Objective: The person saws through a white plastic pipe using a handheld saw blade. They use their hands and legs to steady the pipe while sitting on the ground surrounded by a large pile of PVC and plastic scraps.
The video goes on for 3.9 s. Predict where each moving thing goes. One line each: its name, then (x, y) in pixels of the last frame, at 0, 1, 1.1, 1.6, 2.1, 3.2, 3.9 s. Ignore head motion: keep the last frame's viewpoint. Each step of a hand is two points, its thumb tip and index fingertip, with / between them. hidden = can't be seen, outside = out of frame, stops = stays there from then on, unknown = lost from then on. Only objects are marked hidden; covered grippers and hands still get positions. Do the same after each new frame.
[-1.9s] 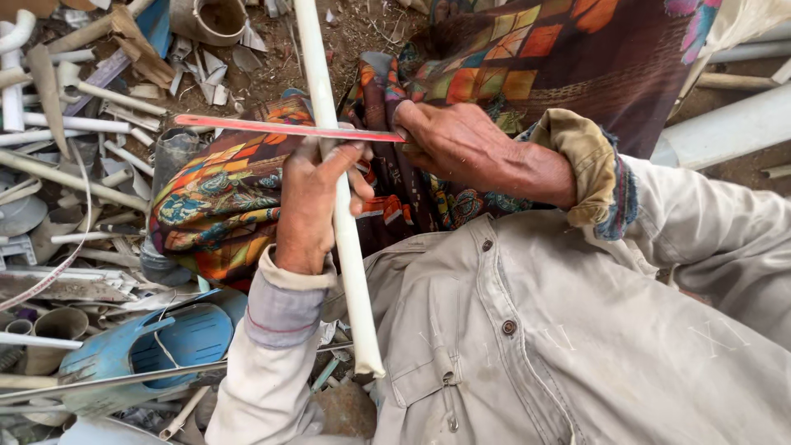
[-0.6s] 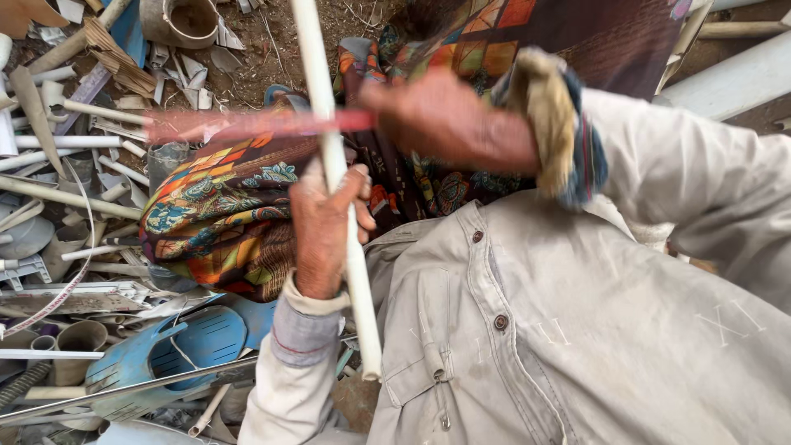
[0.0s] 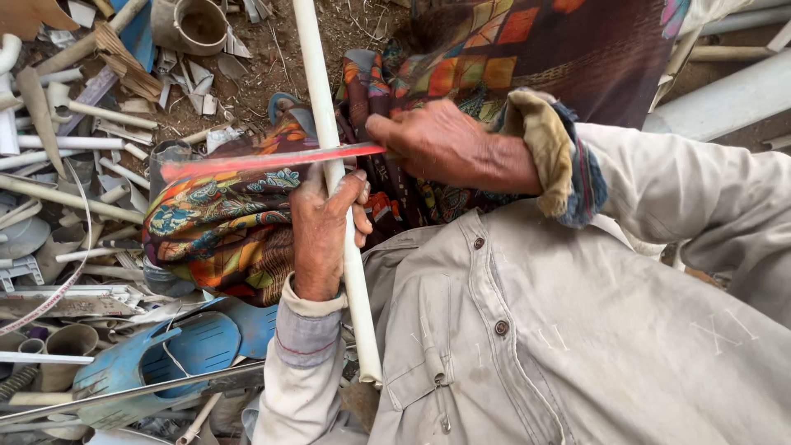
white plastic pipe: (329, 142) (348, 139) (337, 141) (326, 152) (326, 151) (314, 139) (317, 166)
red saw blade with wooden handle: (321, 155) outside (310, 101) (334, 20) (323, 168) (302, 81) (303, 74)
left hand: (361, 173)/(357, 167) (378, 200)/(368, 190) (371, 195)/(362, 188) (362, 209)/(353, 199) (360, 198)/(354, 190) (353, 181)/(347, 172) (345, 177)/(342, 167)
right hand: (395, 140)/(391, 131) (382, 30)/(389, 20) (383, 103)/(371, 95) (387, 63)/(398, 35) (395, 149)/(394, 137) (356, 148)/(377, 118) (345, 102)/(357, 104)

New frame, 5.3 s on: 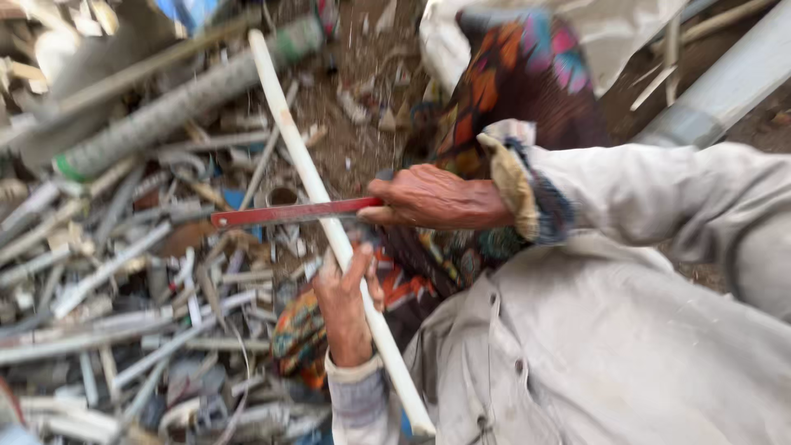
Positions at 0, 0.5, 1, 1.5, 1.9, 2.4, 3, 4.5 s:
white plastic pipe: (336, 235) (335, 217) (343, 224) (350, 237) (353, 242) (368, 234) (382, 217) (445, 110)
red saw blade with wooden handle: (331, 209) (321, 173) (322, 139) (328, 146) (335, 222) (345, 167) (404, 122) (480, 90)
left hand: (365, 243)/(367, 248) (372, 245)/(368, 237) (378, 256)/(373, 244) (382, 265)/(379, 252) (383, 264)/(382, 251) (399, 261)/(399, 249) (417, 266)/(414, 253) (405, 242)/(419, 219)
right hand: (369, 206)/(380, 191) (360, 181)/(383, 171) (358, 174)/(377, 162) (373, 188)/(374, 180) (377, 210)/(389, 197) (385, 190)/(399, 177) (396, 149)/(398, 140) (450, 113)/(445, 103)

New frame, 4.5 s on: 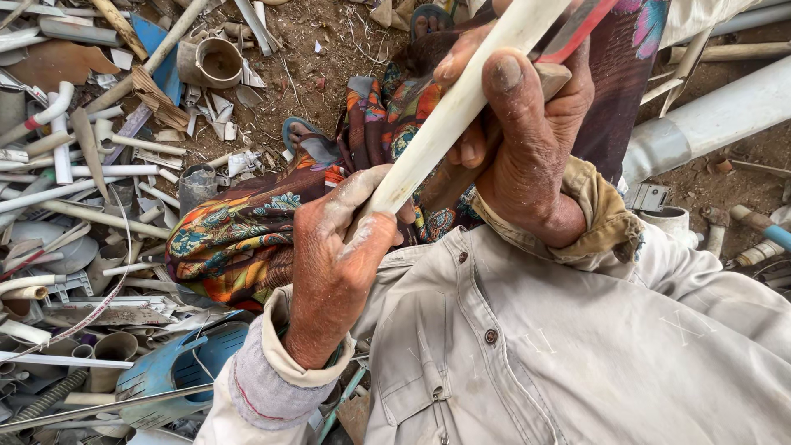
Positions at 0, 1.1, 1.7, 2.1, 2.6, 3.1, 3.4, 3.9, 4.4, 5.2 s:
white plastic pipe: (501, 56) (417, 59) (300, 150) (294, 153) (301, 146) (282, 141) (281, 128) (285, 189) (296, 296) (130, 332)
red saw blade with wooden handle: (562, 47) (487, 23) (318, 197) (305, 136) (302, 153) (302, 187) (294, 211) (277, 139) (285, 189) (260, 121)
left hand: (387, 207)/(407, 180) (359, 249)/(352, 229) (325, 230)/(320, 220) (330, 234)/(326, 229) (318, 232)/(328, 247) (329, 266)/(309, 258) (324, 263)/(297, 253) (312, 261)/(286, 249) (298, 321)/(276, 297) (127, 284)/(157, 253)
right hand: (515, 64)/(502, 44) (451, 27)/(434, 35) (383, 195)/(386, 184) (357, 148)/(360, 143) (358, 155)/(368, 147) (353, 175)/(354, 168) (349, 193)/(346, 182) (323, 161)/(319, 148) (333, 202)/(310, 170) (320, 174)/(314, 146)

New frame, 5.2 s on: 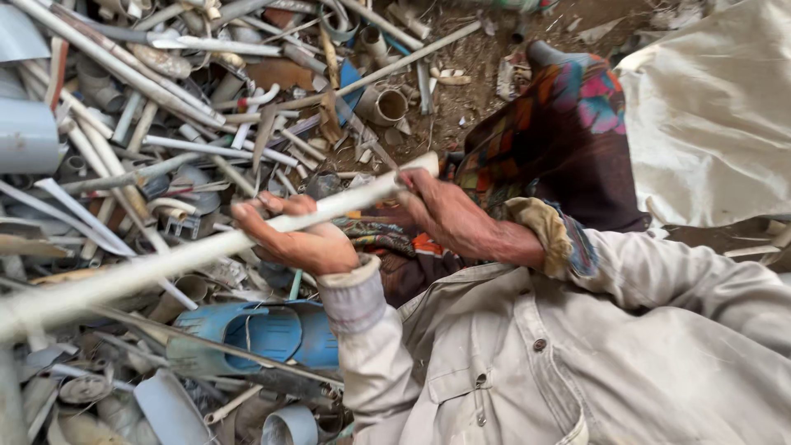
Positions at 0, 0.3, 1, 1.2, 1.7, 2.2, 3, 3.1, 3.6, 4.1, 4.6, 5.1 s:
white plastic pipe: (213, 247) (202, 267) (242, 283) (235, 284) (242, 291) (240, 250) (235, 265) (235, 267) (290, 264) (355, 256) (327, 253) (286, 241)
red saw blade with wooden handle: (377, 148) (359, 229) (347, 218) (351, 214) (377, 179) (378, 213) (361, 211) (345, 210) (440, 139) (459, 116) (428, 132) (394, 163)
left hand: (234, 212)/(261, 203) (195, 234)/(247, 226) (206, 272)/(252, 264) (218, 245)/(261, 248) (232, 255)/(274, 255) (251, 207)/(264, 202) (201, 245)/(251, 251) (204, 240)/(244, 243) (277, 226)/(316, 228) (382, 229)/(366, 210) (241, 314)/(269, 295) (237, 229)/(288, 234)
right hand: (399, 203)/(404, 182) (389, 231)/(398, 216) (386, 235)/(391, 222) (390, 241)/(391, 225) (400, 226)/(408, 215) (399, 245)/(407, 231) (396, 240)/(401, 229) (386, 248)/(396, 236) (421, 145)/(415, 160) (436, 116)/(435, 130) (411, 146)/(405, 162) (413, 182)/(411, 221)

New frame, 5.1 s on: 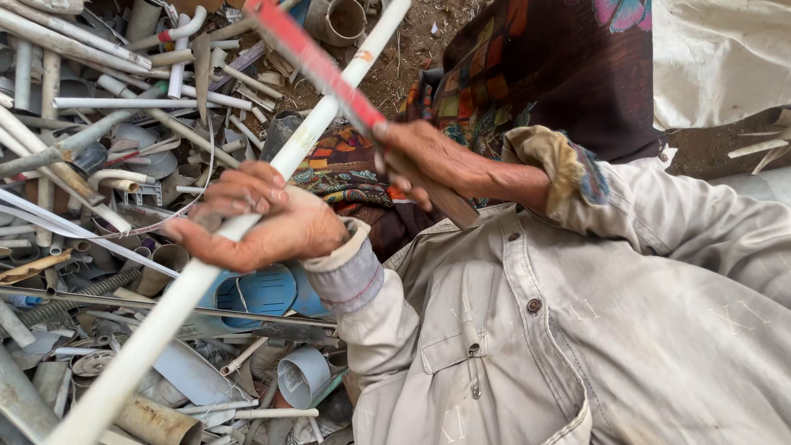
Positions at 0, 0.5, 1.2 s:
white plastic pipe: (235, 229) (241, 216) (257, 231)
red saw blade with wooden handle: (352, 105) (333, 112) (322, 106)
left hand: (167, 228)/(237, 219) (183, 204)/(254, 200) (218, 209)/(278, 201)
right hand: (379, 126)/(385, 172) (368, 135)/(383, 179) (356, 117)/(371, 171)

